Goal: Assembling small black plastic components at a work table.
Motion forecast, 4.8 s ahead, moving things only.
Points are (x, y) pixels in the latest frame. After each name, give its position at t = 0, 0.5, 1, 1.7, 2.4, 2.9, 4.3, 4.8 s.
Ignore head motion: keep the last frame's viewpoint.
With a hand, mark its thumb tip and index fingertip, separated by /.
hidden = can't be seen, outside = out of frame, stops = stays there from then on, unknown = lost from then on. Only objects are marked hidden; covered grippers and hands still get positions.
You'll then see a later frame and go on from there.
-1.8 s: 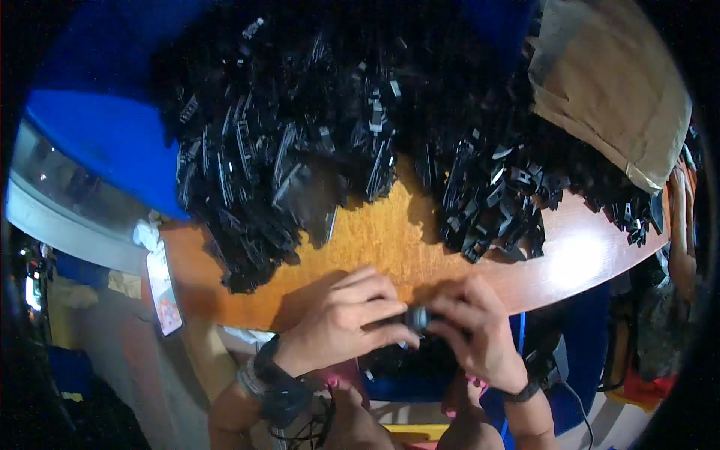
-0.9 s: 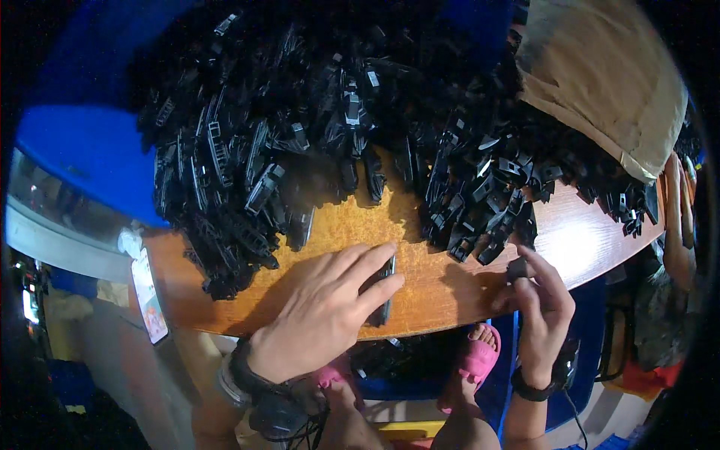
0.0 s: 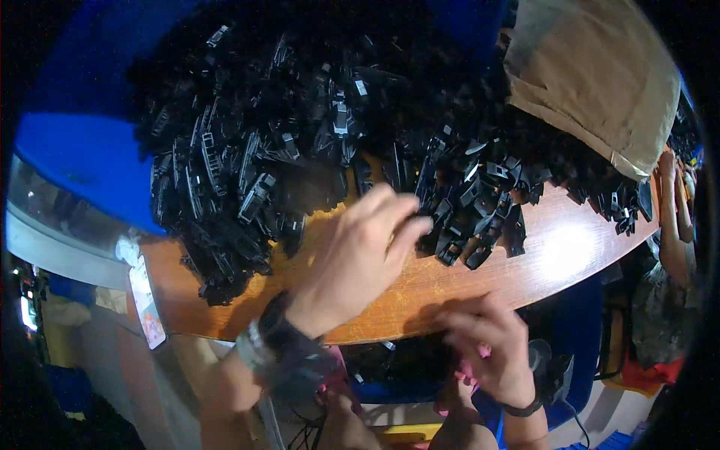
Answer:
long black plastic part: hidden (368, 260) (408, 298) (403, 303) hidden hidden hidden hidden
small black plastic cap: hidden (477, 272) (467, 277) (420, 303) hidden hidden hidden hidden
long black plastic part: hidden hidden hidden hidden (368, 273) (384, 301) hidden hidden
long black plastic part: hidden hidden hidden hidden hidden (413, 211) (384, 216) (371, 277)
left hand: (431, 242)/(422, 218) (359, 287)/(351, 268) (386, 307)/(397, 280) (399, 313)/(402, 294) (371, 304)/(380, 278) (363, 312)/(370, 279) (362, 241)/(363, 225) (349, 294)/(371, 260)
right hand: (450, 341)/(443, 321) (479, 293)/(487, 280) (461, 298)/(468, 270) (437, 323)/(431, 295) (434, 219)/(429, 189) (426, 317)/(423, 284) (466, 250)/(440, 221) (422, 290)/(424, 241)

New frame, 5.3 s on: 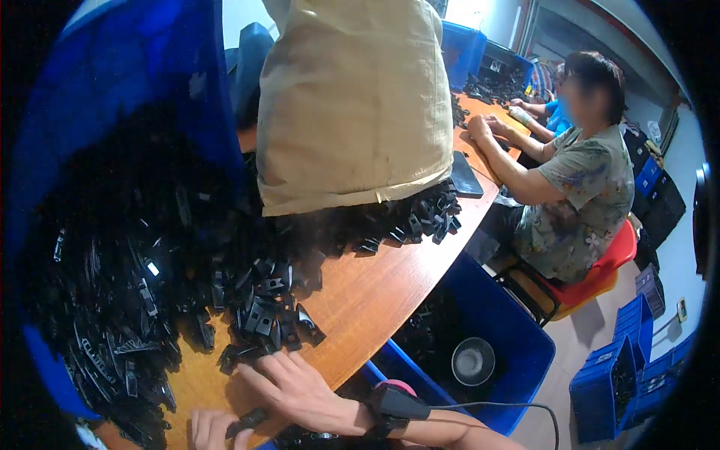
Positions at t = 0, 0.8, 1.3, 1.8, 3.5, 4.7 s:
long black plastic part: hidden hidden hidden hidden (264, 383) (259, 417)
small black plastic cap: hidden hidden hidden hidden (253, 344) (284, 404)
left hand: (247, 431)/(234, 418) (249, 428)/(231, 415) (261, 428)/(247, 412) (146, 387)/(134, 378) (254, 395)/(244, 370) (253, 433)/(242, 420)
right hand: (263, 396)/(241, 364) (294, 424)/(281, 405) (286, 417)/(267, 403) (254, 360)/(232, 345) (265, 355)/(257, 337) (297, 412)/(278, 396)

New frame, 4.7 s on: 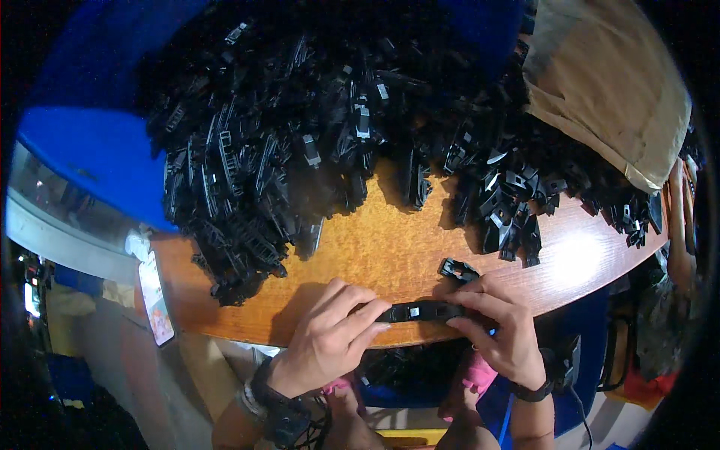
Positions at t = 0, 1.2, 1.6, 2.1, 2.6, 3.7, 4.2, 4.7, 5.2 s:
long black plastic part: hidden (409, 178) (418, 253) (444, 300) (420, 301) hidden hidden hidden hidden
small black plastic cap: (459, 270) (468, 284) (493, 279) (469, 304) (443, 302) hidden hidden hidden hidden
long black plastic part: hidden hidden (381, 229) (358, 261) (358, 261) (415, 300) (432, 309) (433, 306) hidden
small black plastic cap: hidden hidden hidden hidden hidden (485, 296) (466, 314) (449, 309) hidden
left hand: (381, 326)/(387, 306) (412, 218)/(410, 204) (407, 292)/(421, 263) (426, 317)/(429, 285) (413, 311)/(431, 286) (399, 326)/(408, 297) (418, 316)/(428, 290) (427, 317)/(437, 294) (464, 148)/(473, 113)
right hand: (453, 326)/(450, 299) (467, 296)/(467, 268) (494, 292)/(483, 255) (471, 323)/(482, 291) (452, 323)/(458, 298) (496, 312)/(504, 291) (468, 338)/(479, 310) (456, 332)/(461, 303) (502, 276)/(508, 251)

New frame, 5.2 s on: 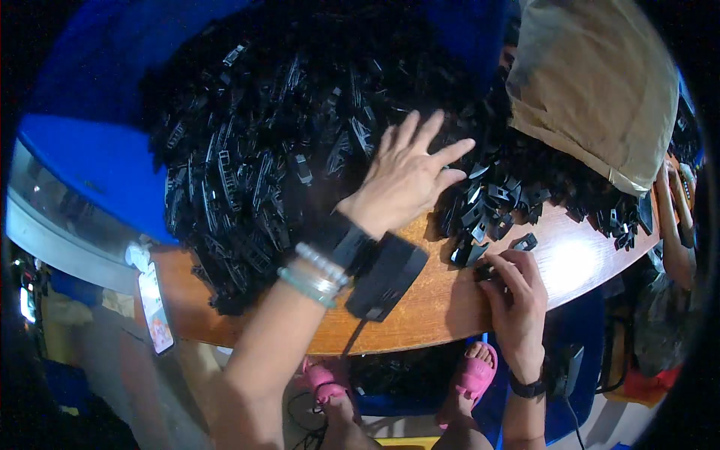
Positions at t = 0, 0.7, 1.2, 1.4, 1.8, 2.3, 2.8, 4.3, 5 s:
small black plastic cap: (486, 272) (455, 321) (421, 331) hidden hidden hidden hidden hidden hidden
long black plastic part: hidden hidden (407, 277) (419, 301) (451, 329) (443, 320) hidden hidden hidden
small black plastic cap: hidden (425, 291) (425, 291) (445, 290) (474, 331) (456, 327) hidden hidden hidden
long black plastic part: hidden hidden hidden hidden (358, 274) (358, 274) (358, 274) (357, 268) (406, 305)
left hand: (448, 165)/(456, 130) (408, 287)/(430, 244) (386, 322)/(400, 294) (400, 316)/(420, 289) (428, 330)/(438, 310) (420, 330)/(443, 312) (396, 320)/(389, 299) (357, 297)/(351, 277) (389, 325)/(377, 322)
right hand: (489, 284)/(493, 260) (442, 338)/(457, 310) (432, 344)/(434, 314) (450, 315)/(455, 286) (476, 355)/(487, 329) (467, 346)/(470, 319) (543, 268)/(540, 225) (481, 314)/(481, 289) (459, 320)/(466, 296)

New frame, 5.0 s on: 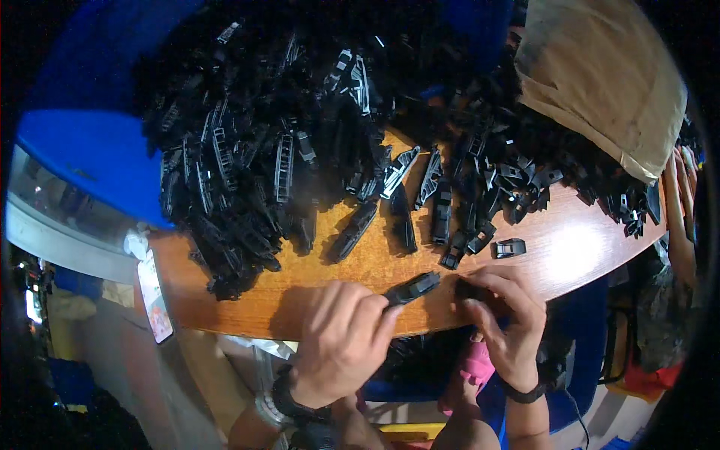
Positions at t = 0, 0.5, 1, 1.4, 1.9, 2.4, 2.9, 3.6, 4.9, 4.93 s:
long black plastic part: (412, 288) (444, 297) (437, 308) hidden hidden hidden hidden hidden hidden hidden
small black plastic cap: (467, 290) (462, 312) (453, 319) hidden hidden hidden hidden hidden hidden hidden
long black plastic part: (403, 219) (403, 219) (403, 219) (401, 230) (436, 294) (441, 297) hidden hidden hidden hidden
small black plastic cap: (509, 247) (509, 247) (509, 247) (502, 245) (513, 311) (464, 305) hidden hidden hidden hidden
long black plastic part: (352, 231) (352, 231) (352, 231) (352, 231) (352, 231) (352, 231) (357, 227) (428, 294) hidden hidden
small black plastic cap: (453, 251) (453, 251) (453, 251) (453, 251) (453, 251) (453, 251) (453, 251) (451, 303) hidden hidden
long black plastic part: (441, 214) (441, 214) (441, 214) (441, 214) (441, 214) (441, 214) (441, 214) (441, 214) (440, 293) (442, 292)
small black plastic cap: (480, 237) (480, 237) (480, 237) (480, 237) (480, 237) (480, 237) (480, 237) (480, 237) (481, 275) (481, 277)
left hand: (393, 310)/(381, 307) (422, 303)/(438, 272) (413, 305)/(437, 283) (381, 266)/(382, 249) (414, 297)/(432, 264) (417, 306)/(431, 277) (349, 254)/(343, 226) (408, 306)/(423, 271) (422, 295)/(440, 268) (425, 295)/(441, 268)
right hand: (467, 305)/(475, 280) (465, 336)/(477, 307) (453, 339)/(463, 313) (507, 260)/(512, 238) (529, 295)/(503, 298) (468, 326)/(478, 300) (446, 345)/(453, 319) (445, 316)/(456, 286) (474, 292)/(486, 267) (478, 292)/(490, 267)

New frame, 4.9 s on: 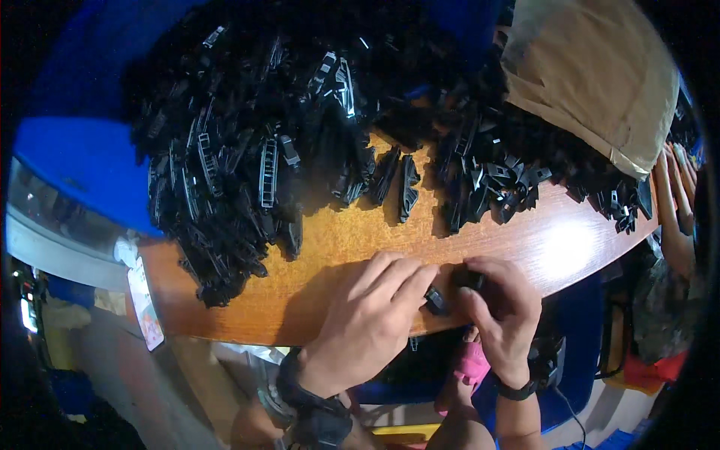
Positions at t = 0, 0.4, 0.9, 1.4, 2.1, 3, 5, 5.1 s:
long black plastic part: (429, 295) (430, 293) (410, 320) hidden hidden hidden hidden hidden
small black plastic cap: (468, 278) (460, 312) (428, 324) hidden hidden hidden hidden hidden
long black plastic part: (407, 188) (407, 188) (407, 188) (402, 235) (406, 312) (397, 351) hidden hidden
small black plastic cap: hidden hidden hidden hidden (456, 297) (417, 352) hidden hidden
long black plastic part: (385, 174) (385, 174) (385, 174) (385, 174) (385, 174) (385, 174) (430, 212) (423, 209)
small black plastic cap: hidden hidden hidden hidden (462, 245) (462, 245) (465, 262) (466, 267)
left hand: (412, 297)/(427, 270) (409, 296)/(421, 273) (399, 275)/(418, 230) (387, 282)/(394, 261) (378, 323)/(385, 303) (401, 337)/(399, 299) (420, 237)/(414, 220) (412, 245)/(409, 227)
right hand: (467, 292)/(478, 268) (454, 325)/(466, 303) (435, 341)/(438, 317) (487, 249)/(464, 212) (466, 306)/(475, 281) (430, 354)/(429, 332) (461, 276)/(469, 258) (460, 282)/(470, 263)

